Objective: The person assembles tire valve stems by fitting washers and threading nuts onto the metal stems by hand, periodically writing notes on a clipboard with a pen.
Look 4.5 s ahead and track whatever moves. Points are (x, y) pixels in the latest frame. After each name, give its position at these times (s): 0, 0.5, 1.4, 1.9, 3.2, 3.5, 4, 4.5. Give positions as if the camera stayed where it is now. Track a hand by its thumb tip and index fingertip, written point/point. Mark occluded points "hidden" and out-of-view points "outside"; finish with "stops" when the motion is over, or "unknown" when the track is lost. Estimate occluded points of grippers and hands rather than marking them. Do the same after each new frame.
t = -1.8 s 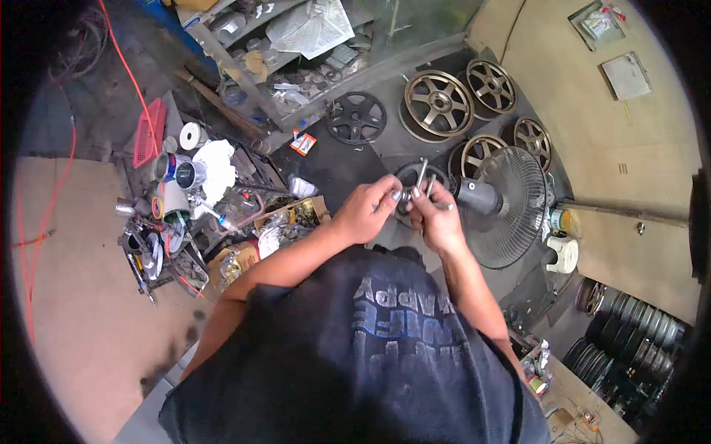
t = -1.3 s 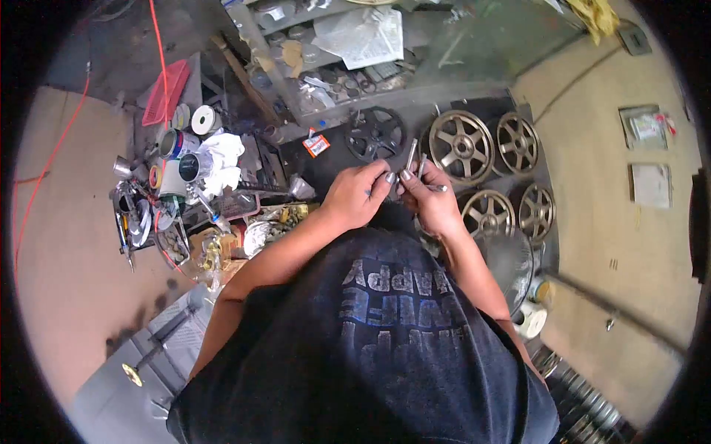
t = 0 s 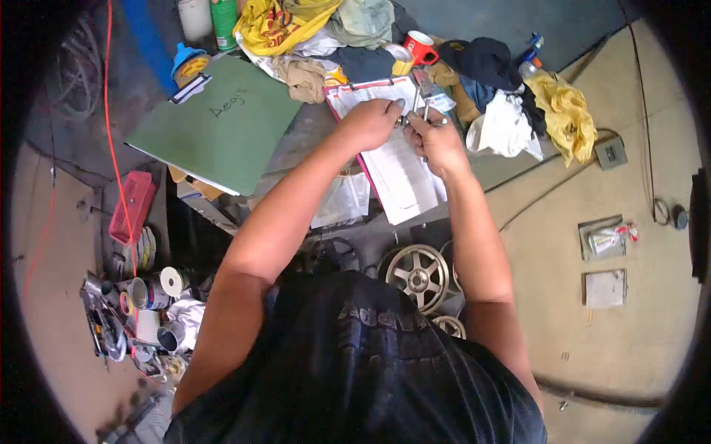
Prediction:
bunch of metal valve stems: (431, 118) (428, 106) (413, 106) (414, 105) (416, 106) (416, 106) (417, 106) (429, 115)
angled metal valve stem: (416, 102) (412, 96) (399, 99) (400, 98) (404, 99) (404, 100) (404, 100) (414, 102)
left hand: (399, 108)/(390, 118) (402, 110)/(394, 112) (387, 116)/(384, 109) (389, 118)/(392, 105) (392, 122)/(392, 106) (393, 123)/(391, 110) (387, 121)/(389, 109) (407, 131)/(411, 111)

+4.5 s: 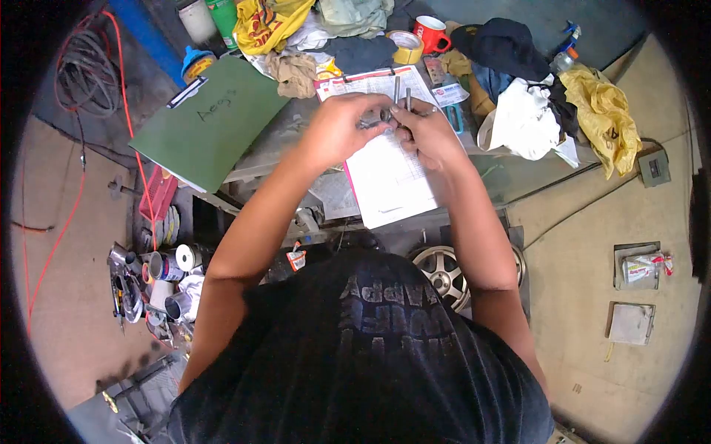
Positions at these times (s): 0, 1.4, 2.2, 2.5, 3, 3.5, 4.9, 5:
bunch of metal valve stems: (414, 107) (396, 126) (384, 220) (382, 223) (388, 232) (391, 237) (443, 149) (441, 147)
small bunch of metal valve stems: (370, 121) (332, 140) (324, 232) (322, 229) (325, 234) (340, 239) (300, 108) (301, 106)
angled metal valve stem: (397, 92) (372, 110) (359, 195) (356, 197) (365, 213) (373, 215) (427, 134) (424, 131)
left hand: (383, 125)/(387, 103) (362, 140)/(360, 127) (347, 220)/(352, 213) (342, 221)/(348, 219) (357, 237)/(350, 230) (364, 234)/(353, 225) (310, 94)/(315, 87) (305, 89)/(314, 77)
right hand: (394, 110)/(392, 114) (370, 130)/(372, 134) (358, 221)/(369, 211) (357, 222)/(365, 213) (368, 232)/(368, 220) (372, 225)/(369, 212) (424, 150)/(428, 150) (423, 147)/(429, 146)

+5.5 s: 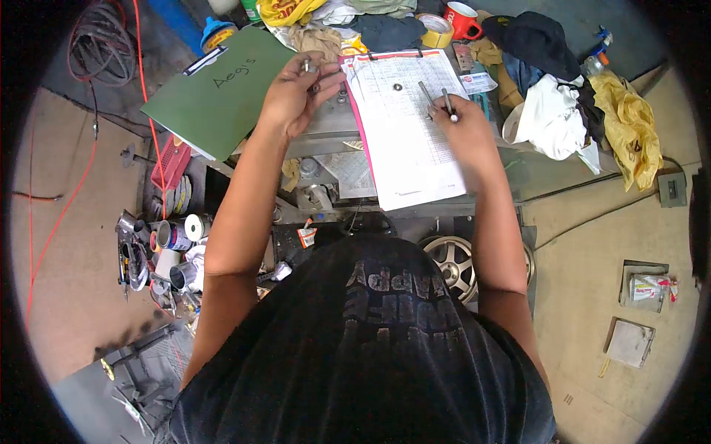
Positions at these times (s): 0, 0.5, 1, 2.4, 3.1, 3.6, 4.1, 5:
bunch of metal valve stems: (449, 105) (443, 94) (442, 96) (399, 199) (401, 194) (393, 198) (406, 191) (399, 194)
small bunch of metal valve stems: (310, 75) (314, 98) (318, 98) (353, 183) (352, 174) (354, 183) (348, 180) (353, 170)
left hand: (316, 66)/(325, 55) (309, 77)/(322, 73) (311, 81)/(324, 75) (366, 181)/(363, 172) (370, 178)/(369, 170) (369, 184)/(365, 174) (366, 179)/(359, 173) (371, 171)/(366, 169)
right hand: (437, 111)/(441, 108) (427, 98)/(432, 97) (427, 102)/(431, 102) (377, 197)/(379, 185) (382, 188)/(387, 178) (374, 196)/(382, 187) (375, 191)/(378, 182) (378, 185)/(383, 171)

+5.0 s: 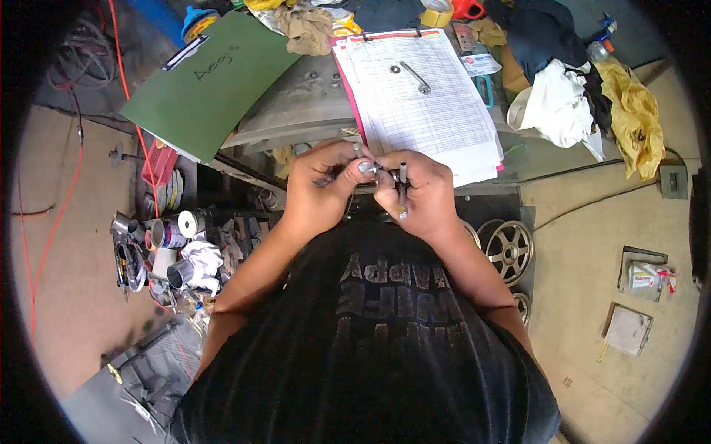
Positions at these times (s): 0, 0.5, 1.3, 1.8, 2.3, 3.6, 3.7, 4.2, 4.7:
bunch of metal valve stems: (402, 190) (405, 192) (412, 143) (415, 145) (414, 145) (401, 183) (401, 182) (410, 175) (379, 184)
small bunch of metal valve stems: (350, 164) (353, 159) (334, 144) (347, 149) (350, 151) (352, 176) (352, 173) (343, 176) (338, 191)
left hand: (370, 166)/(365, 162) (358, 156)/(364, 163) (333, 139)/(341, 145) (347, 148)/(354, 150) (349, 151)/(356, 153) (364, 178)/(367, 167) (365, 175)/(367, 165) (350, 180)/(348, 161) (336, 188)/(339, 172)
right hand: (378, 181)/(384, 166) (379, 192)/(379, 168) (447, 110)/(393, 108) (453, 113)/(398, 109) (449, 115)/(399, 112) (372, 186)/(386, 174) (372, 186)/(388, 173) (376, 181)/(377, 163) (355, 187)/(352, 171)

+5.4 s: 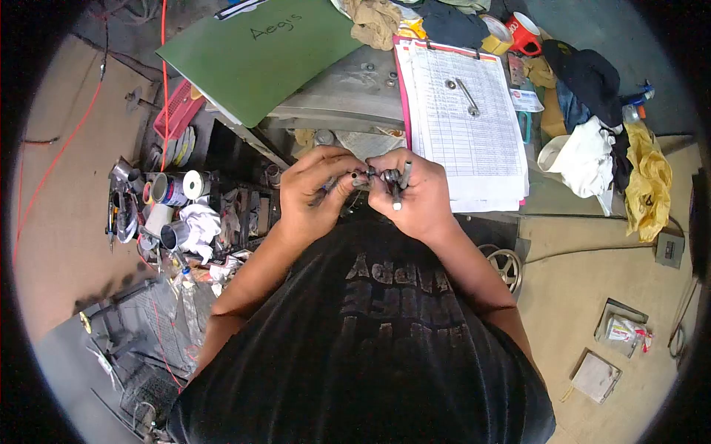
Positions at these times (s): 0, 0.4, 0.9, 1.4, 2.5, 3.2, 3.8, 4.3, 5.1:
bunch of metal valve stems: (397, 184) (390, 191) (384, 195) (383, 188) (514, 210) (530, 223) (507, 196) (472, 182) (426, 181)
small bunch of metal valve stems: (351, 178) (349, 168) (352, 168) (348, 168) hidden (376, 79) stops
angled metal valve stem: (468, 97) (468, 97) (468, 97) (468, 97) (468, 97) (507, 111) (441, 158) (397, 166) (356, 174)
left hand: (356, 179)/(359, 166) (359, 171)/(354, 169) (351, 170)/(349, 167) (352, 175)/(346, 164) (397, 79)/(405, 52) (499, 119)/(518, 118) (449, 165)/(458, 154) (406, 161)/(413, 144) (369, 172)/(381, 153)
right hand: (372, 182)/(378, 170) (370, 185)/(375, 170) (368, 190)/(370, 171) (367, 180)/(368, 158) (499, 207)/(505, 198) (513, 212)/(517, 206) (469, 176)/(474, 162) (423, 169)/(428, 158) (378, 178)/(380, 169)

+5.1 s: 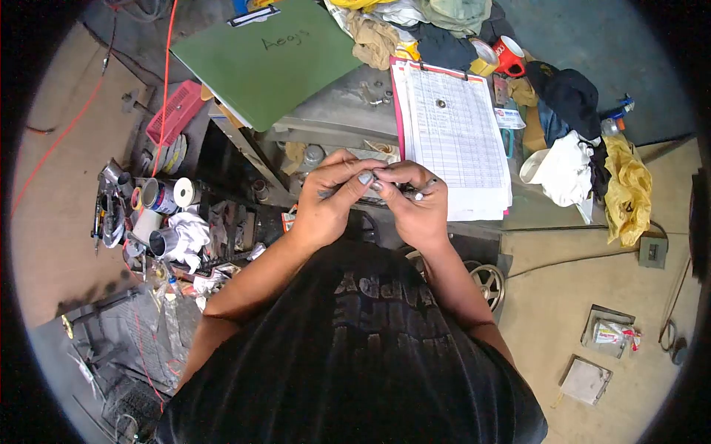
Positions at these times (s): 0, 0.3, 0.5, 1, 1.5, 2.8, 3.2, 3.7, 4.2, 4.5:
bunch of metal valve stems: (421, 189) (427, 185) (426, 187) (472, 151) (450, 96) (417, 89) (417, 115) (413, 144) (458, 116) (469, 114)
angled metal valve stem: (355, 182) (353, 184) (357, 185) (320, 176) (321, 186) (330, 180) (348, 143) (342, 154) (347, 165) (352, 178)
small metal nut: (387, 101) (387, 101) (387, 101) (387, 101) (387, 101) (386, 99) (377, 133) (371, 148) (439, 115) (448, 125)
left hand: (371, 179)/(381, 162) (369, 174)/(381, 160) (368, 177)/(378, 160) (330, 170)/(342, 177) (317, 180)/(325, 166) (328, 173)/(337, 159) (362, 144)/(364, 131) (358, 157)/(358, 149) (345, 161)/(358, 149) (356, 173)/(368, 162)
right hand: (378, 185)/(379, 177) (383, 180)/(383, 173) (384, 183)/(382, 176) (439, 148)/(438, 142) (433, 102)/(432, 99) (394, 101)/(397, 98) (385, 129)/(383, 127) (378, 151)/(374, 154) (444, 121)/(444, 111) (455, 125)/(457, 117)

